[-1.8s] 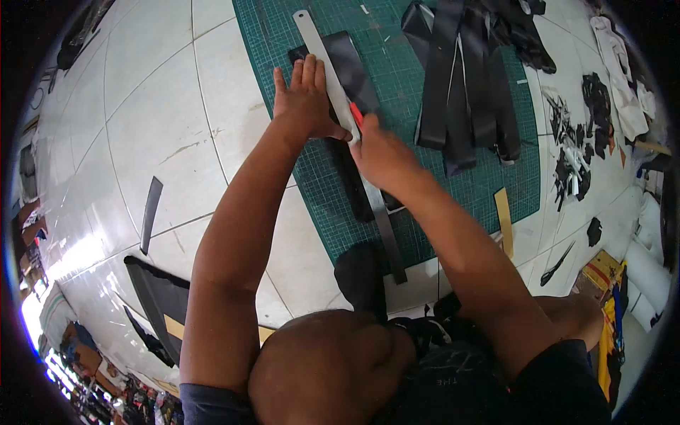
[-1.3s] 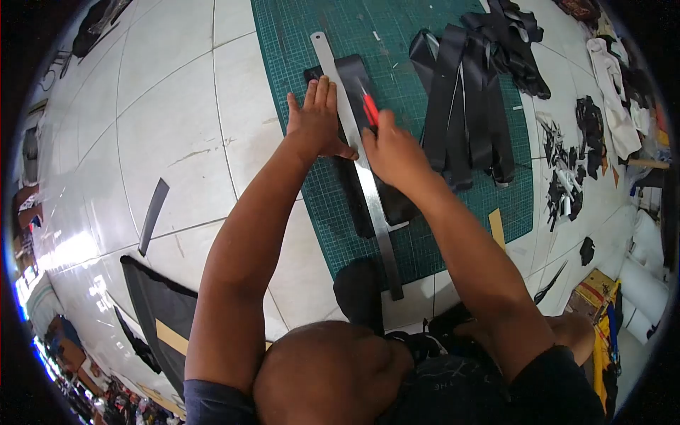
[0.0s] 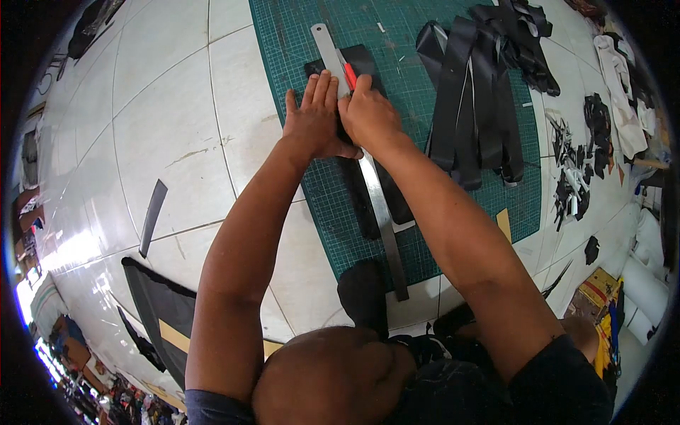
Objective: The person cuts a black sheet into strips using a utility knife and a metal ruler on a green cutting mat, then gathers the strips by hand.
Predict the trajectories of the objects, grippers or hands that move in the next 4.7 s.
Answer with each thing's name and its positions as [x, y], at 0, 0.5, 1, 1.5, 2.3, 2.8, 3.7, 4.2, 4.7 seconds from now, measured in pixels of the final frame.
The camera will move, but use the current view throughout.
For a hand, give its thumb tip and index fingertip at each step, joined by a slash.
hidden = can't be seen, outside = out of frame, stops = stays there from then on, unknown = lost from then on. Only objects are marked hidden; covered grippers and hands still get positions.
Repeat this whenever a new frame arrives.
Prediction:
red utility knife: [350, 75] [346, 72] [346, 71] [384, 181] [517, 229] [563, 254] [583, 171] [550, 238] [542, 244]
wide black strip: [387, 181] [387, 181] [387, 181] [387, 181] [395, 143] [457, 111] stops
left hand: [354, 157]/[336, 82] [355, 158]/[338, 84] [353, 157]/[337, 80] [352, 159]/[333, 77] [377, 59]/[371, 51] [527, 64]/[525, 26] [377, 235]/[369, 193] [379, 100]/[382, 55] [412, 72]/[407, 48]
right hand: [347, 98]/[364, 93] [342, 95]/[358, 90] [345, 94]/[362, 84] [384, 209]/[396, 196] [516, 252]/[524, 238] [565, 273]/[571, 263] [579, 184]/[595, 175] [548, 239]/[555, 242] [578, 209]/[582, 213]

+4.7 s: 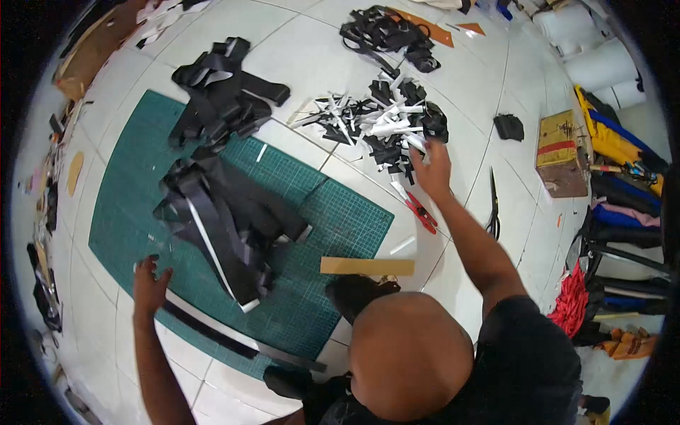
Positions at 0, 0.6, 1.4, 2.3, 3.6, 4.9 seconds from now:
bundle of wide black strips: [228, 221] [228, 221] [228, 221] [228, 221] [233, 220] [228, 241]
tangle of thin black strips: [377, 32] [359, 40] [328, 127] [364, 119] [331, 124] [331, 124]
left hand: [166, 272]/[155, 258] [215, 237]/[211, 231] [276, 226]/[274, 224] [357, 200]/[326, 149] [200, 225]/[184, 240] [187, 205]/[193, 214]
right hand: [412, 151]/[424, 145] [334, 64]/[336, 55] [363, 175]/[361, 156] [390, 132]/[382, 122] [251, 186]/[261, 164] [196, 227]/[205, 202]

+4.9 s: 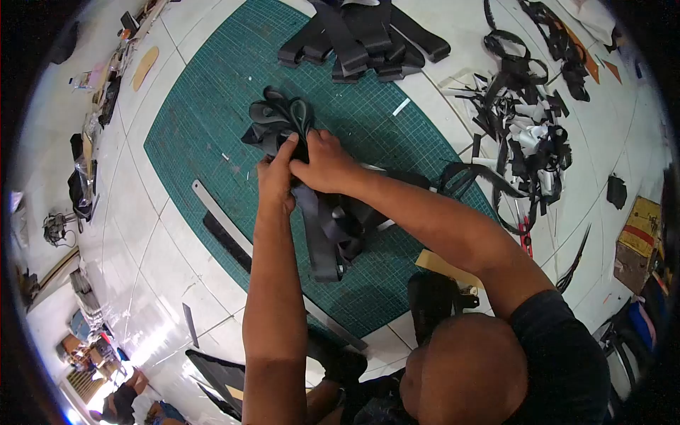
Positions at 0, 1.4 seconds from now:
bundle of wide black strips: [322, 189] [373, 201]
left hand: [289, 137]/[290, 147] [329, 215]/[330, 183]
right hand: [293, 166]/[312, 138] [340, 230]/[334, 194]

